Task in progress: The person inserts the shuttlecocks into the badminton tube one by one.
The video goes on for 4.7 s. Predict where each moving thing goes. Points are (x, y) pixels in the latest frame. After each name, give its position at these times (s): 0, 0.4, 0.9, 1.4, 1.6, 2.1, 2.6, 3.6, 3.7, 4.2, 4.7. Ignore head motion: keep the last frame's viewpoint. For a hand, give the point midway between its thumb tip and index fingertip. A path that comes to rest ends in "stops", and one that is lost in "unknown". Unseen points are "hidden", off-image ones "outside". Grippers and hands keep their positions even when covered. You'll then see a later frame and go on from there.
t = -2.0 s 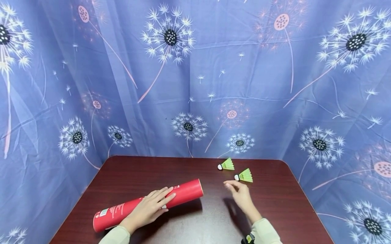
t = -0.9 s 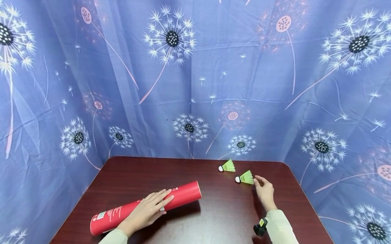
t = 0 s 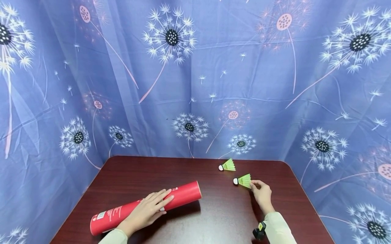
yellow-green shuttlecock: (243, 181) (244, 181) (237, 181) (225, 179) (218, 180) (207, 185) (203, 188) (201, 189) (201, 189) hidden hidden
right hand: (253, 183) (253, 183) (246, 182) (234, 182) (228, 182) (216, 187) (209, 190) (203, 193) (203, 193) (203, 193) (216, 182)

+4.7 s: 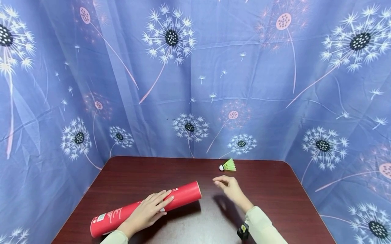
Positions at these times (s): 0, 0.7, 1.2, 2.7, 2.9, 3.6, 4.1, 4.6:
yellow-green shuttlecock: (229, 165) (229, 165) (228, 166) (226, 171) (226, 170) (228, 173) (223, 177) (216, 182)
right hand: (216, 182) (236, 166) (237, 167) (234, 172) (234, 172) (238, 176) (234, 181) (226, 187)

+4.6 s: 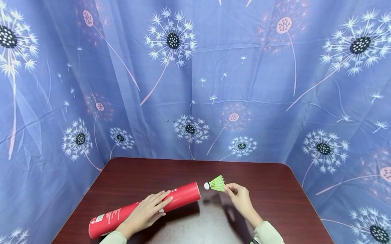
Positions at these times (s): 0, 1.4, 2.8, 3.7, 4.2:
red shuttlecock tube: (145, 209) (147, 211) (147, 208) (149, 205) (146, 198)
yellow-green shuttlecock: (216, 184) (203, 190) (200, 190) hidden hidden
left hand: (171, 207) (173, 207) (173, 206) (174, 201) (170, 190)
right hand: (226, 189) (209, 195) (204, 196) (221, 190) (233, 196)

